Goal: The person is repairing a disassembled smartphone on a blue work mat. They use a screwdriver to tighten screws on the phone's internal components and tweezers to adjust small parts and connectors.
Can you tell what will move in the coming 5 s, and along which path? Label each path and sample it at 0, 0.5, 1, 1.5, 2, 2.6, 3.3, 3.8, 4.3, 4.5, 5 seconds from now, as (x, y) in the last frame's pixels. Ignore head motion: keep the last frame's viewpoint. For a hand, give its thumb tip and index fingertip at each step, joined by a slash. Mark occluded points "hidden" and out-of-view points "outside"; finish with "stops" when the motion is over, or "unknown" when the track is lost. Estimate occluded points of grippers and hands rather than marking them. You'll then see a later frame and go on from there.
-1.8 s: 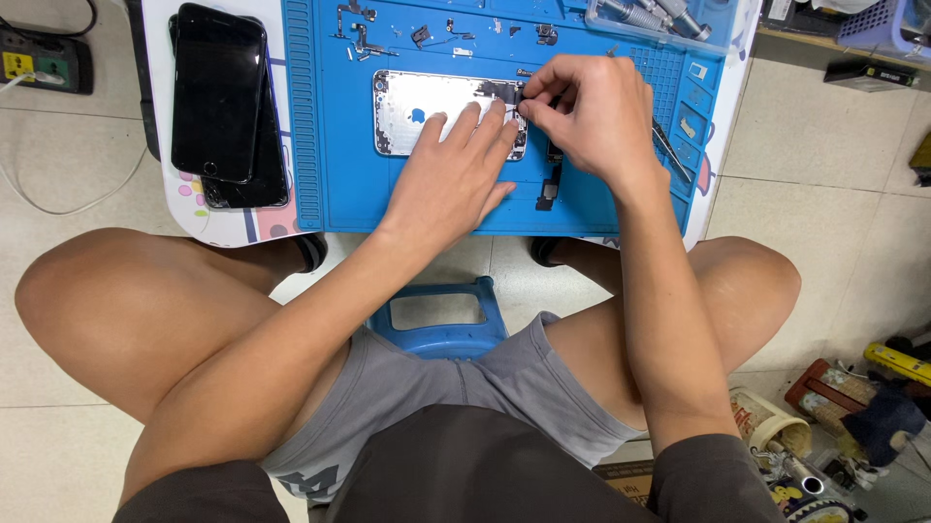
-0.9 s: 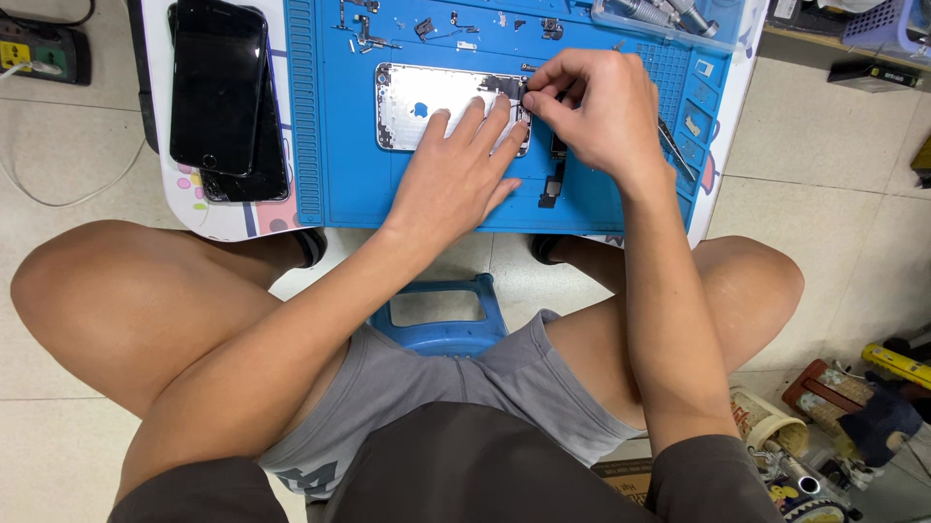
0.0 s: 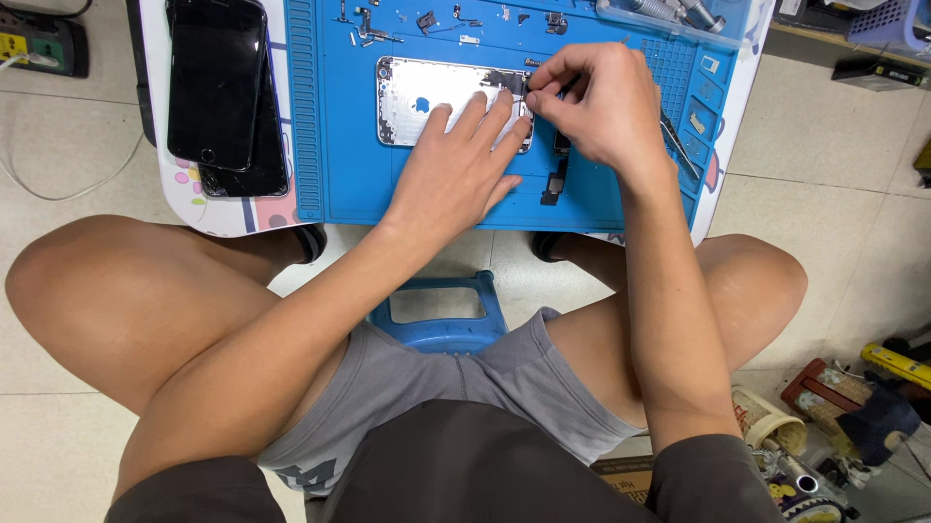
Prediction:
left hand: (518, 176)/(522, 112) (518, 179)/(525, 114) (517, 179)/(525, 114) (518, 178)/(515, 108) (518, 179)/(512, 104) (512, 169)/(504, 114) (523, 117)/(526, 107) (529, 102)/(527, 108) (534, 106)/(535, 108) (537, 105)/(541, 101) (539, 106)/(541, 97)
right hand: (537, 98)/(532, 95) (536, 97)/(533, 92) (534, 96)/(533, 93) (534, 98)/(532, 96) (532, 118)/(528, 104) (526, 121)/(525, 115) (538, 104)/(539, 106) (541, 97)/(538, 100) (568, 74)/(543, 105) (576, 73)/(546, 98) (564, 99)/(557, 90)

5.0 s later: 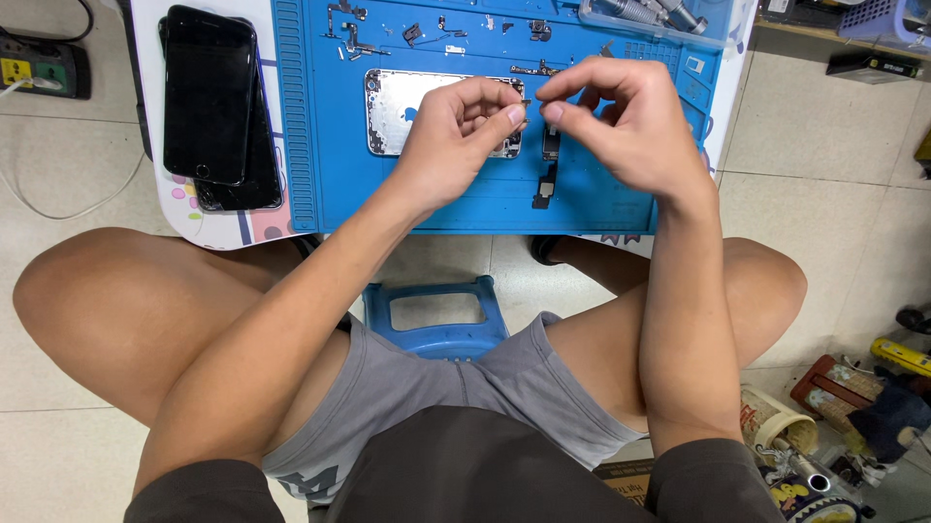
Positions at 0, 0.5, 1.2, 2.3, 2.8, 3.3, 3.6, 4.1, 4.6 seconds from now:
left hand: (522, 113)/(525, 105) (517, 112)/(520, 108) (496, 116)/(494, 120) (514, 116)/(493, 104) (515, 118)/(492, 104) (510, 115)/(495, 104) (520, 126)/(503, 109) (517, 126)/(508, 95) (520, 128)/(511, 96)
right hand: (546, 106)/(539, 97) (526, 119)/(530, 101) (524, 130)/(527, 117) (520, 126)/(525, 107) (526, 101)/(522, 97) (523, 103)/(524, 103) (525, 103)/(522, 104) (526, 105)/(522, 103) (541, 86)/(532, 79)

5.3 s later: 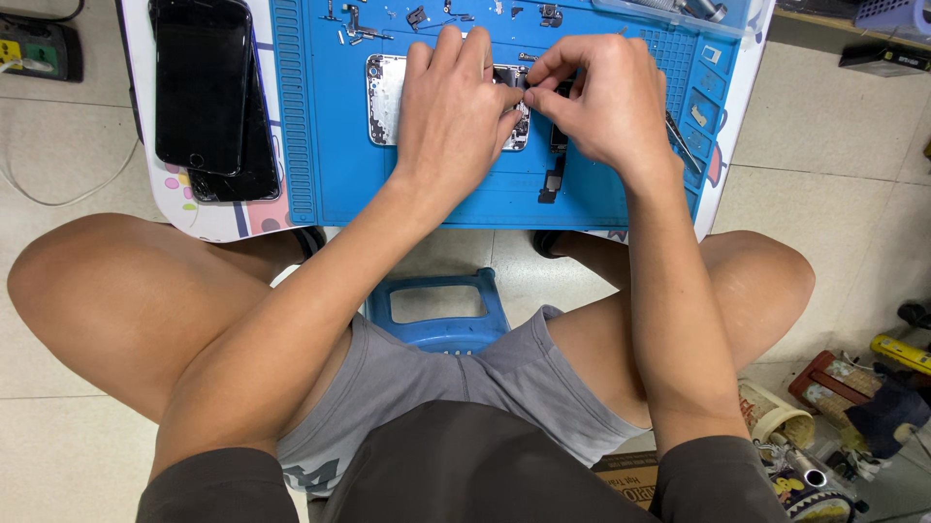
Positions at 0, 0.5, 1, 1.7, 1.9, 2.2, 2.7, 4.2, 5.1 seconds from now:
silver precision screwdriver: (698, 6) (698, 6) (698, 6) (698, 6) (698, 6) (698, 6) (698, 6) (809, 33) (779, 127)
left hand: (522, 112)/(512, 90) (524, 114)/(511, 98) (523, 111)/(520, 89) (523, 116)/(513, 91) (521, 108)/(515, 84) (504, 88)/(498, 73) (478, 160)/(450, 148) (507, 168)/(507, 172) (538, 127)/(502, 64)
right hand: (534, 90)/(534, 87) (542, 93)/(530, 88) (538, 92)/(530, 85) (529, 94)/(532, 84) (531, 91)/(533, 79) (566, 58)/(563, 61) outside/(680, 56) (801, 19)/(791, 17) (683, 79)/(663, 86)

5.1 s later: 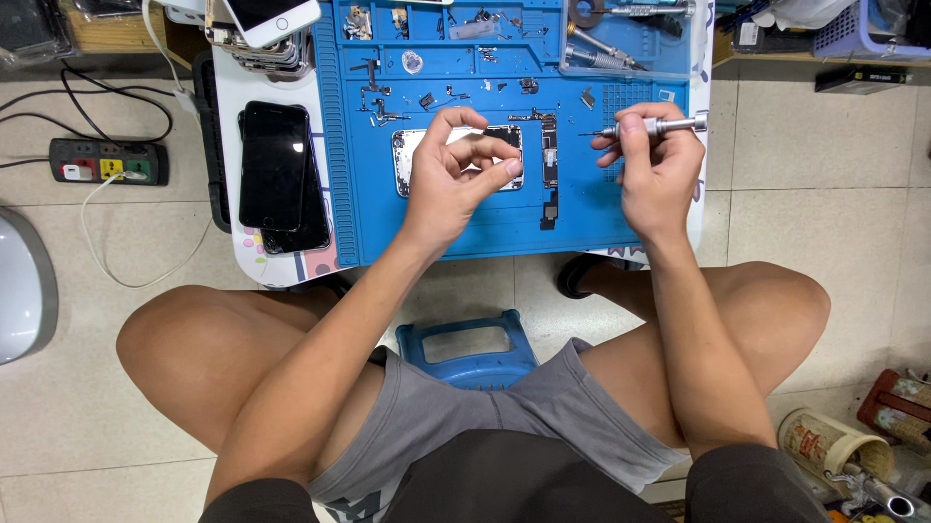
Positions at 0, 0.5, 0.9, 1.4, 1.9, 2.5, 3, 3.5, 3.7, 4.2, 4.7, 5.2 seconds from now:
silver precision screwdriver: (650, 128) (608, 126) (599, 125) (601, 125) (599, 126) (595, 127) (600, 122) (587, 131) stops
left hand: (521, 165)/(489, 124) (528, 157)/(500, 136) (529, 151)/(501, 134) (534, 153)/(509, 139) (534, 153)/(512, 137) (534, 155)/(509, 133) (526, 163)/(518, 136) (533, 159)/(537, 146) stops
right hand: (627, 117)/(615, 124) (588, 125)/(579, 130) (578, 127)/(571, 131) (581, 126)/(572, 132) (579, 126)/(572, 131) (579, 128)/(569, 133) (585, 121)/(578, 125) (573, 129)/(567, 133) (574, 130)/(567, 135) (575, 130)/(568, 134) (569, 131)/(564, 137) (567, 133)/(563, 138)

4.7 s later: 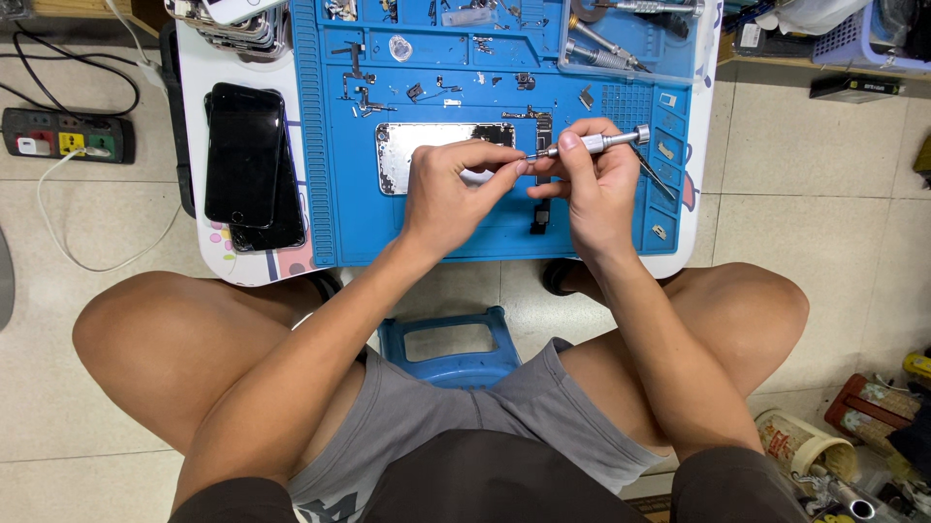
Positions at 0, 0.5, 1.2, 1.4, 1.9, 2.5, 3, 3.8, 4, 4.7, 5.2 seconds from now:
silver precision screwdriver: (589, 144) (588, 145) (583, 147) (581, 147) (578, 143) (555, 145) (545, 148) (539, 151) (537, 153) (534, 154) (533, 146)
left hand: (519, 160)/(528, 156) (519, 162)/(528, 156) (515, 160)/(527, 158) (516, 164)/(527, 149) (486, 194)/(486, 172) (495, 199)/(503, 147) stops
right hand: (567, 135)/(561, 140) (565, 136)/(560, 141) (562, 137)/(555, 142) (558, 139)/(553, 142) (549, 132)/(551, 138) (527, 143)/(532, 148) (519, 147)/(527, 153) (515, 149)/(522, 153) (513, 151)/(520, 153) (509, 153)/(518, 153) (502, 152)/(539, 106)

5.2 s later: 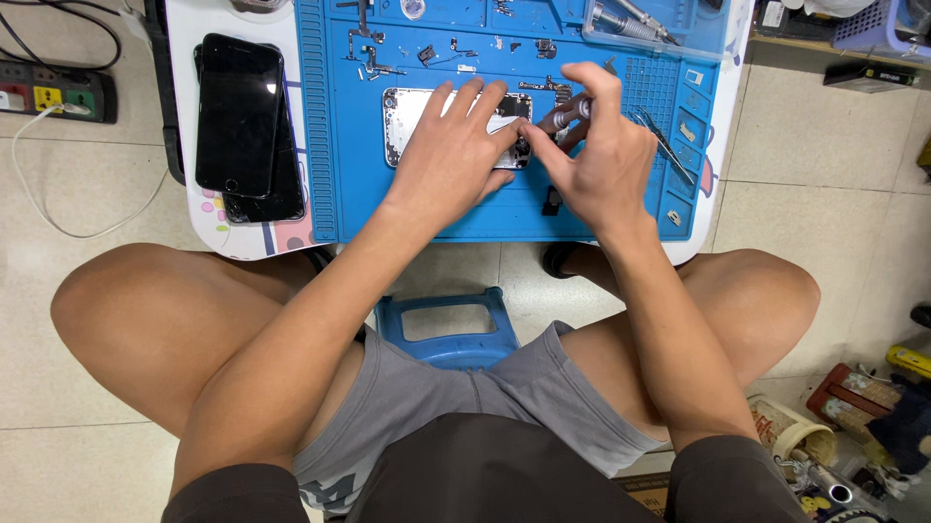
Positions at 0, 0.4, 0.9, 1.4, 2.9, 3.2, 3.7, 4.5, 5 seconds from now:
right hand: (522, 124)/(569, 74) (564, 105)/(551, 101) (543, 103)/(537, 101) (554, 109)/(542, 91) (546, 117)/(546, 124) (527, 111)/(563, 122) (547, 125)/(549, 131) (534, 115)/(565, 121) (527, 124)/(549, 112)

